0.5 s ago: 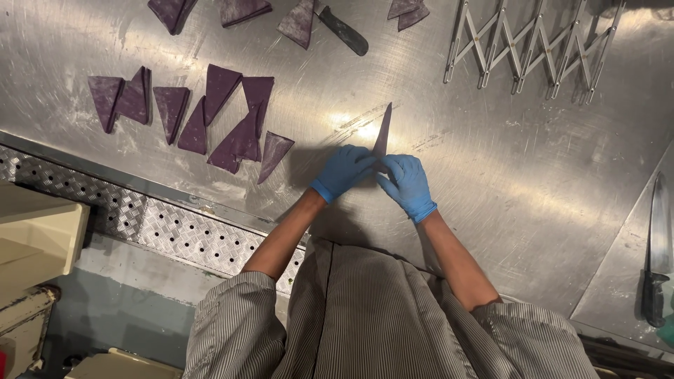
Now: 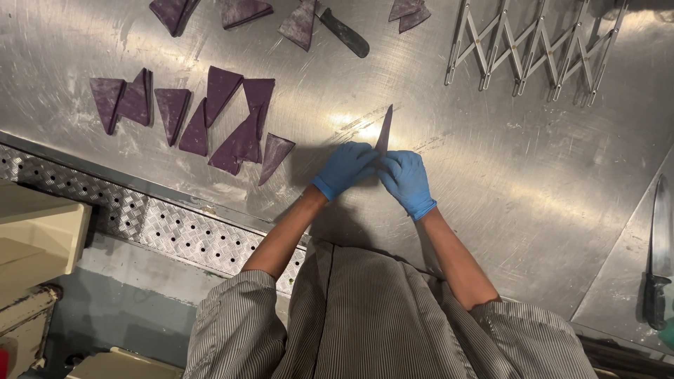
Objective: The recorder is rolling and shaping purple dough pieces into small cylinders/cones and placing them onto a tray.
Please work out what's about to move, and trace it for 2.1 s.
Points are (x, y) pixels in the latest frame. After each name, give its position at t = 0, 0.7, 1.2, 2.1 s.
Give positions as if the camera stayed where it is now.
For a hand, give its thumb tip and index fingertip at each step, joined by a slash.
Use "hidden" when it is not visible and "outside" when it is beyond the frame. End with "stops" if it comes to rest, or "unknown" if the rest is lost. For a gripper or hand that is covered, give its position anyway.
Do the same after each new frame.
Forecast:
purple dough triangle: (382, 140) (383, 138) (385, 130) (449, 191)
left hand: (373, 171)/(376, 154) (375, 162)/(379, 145) (389, 137)/(392, 119) (439, 195)/(451, 180)
right hand: (379, 173)/(382, 157) (381, 164)/(385, 149) (387, 149)/(402, 119) (455, 204)/(462, 168)

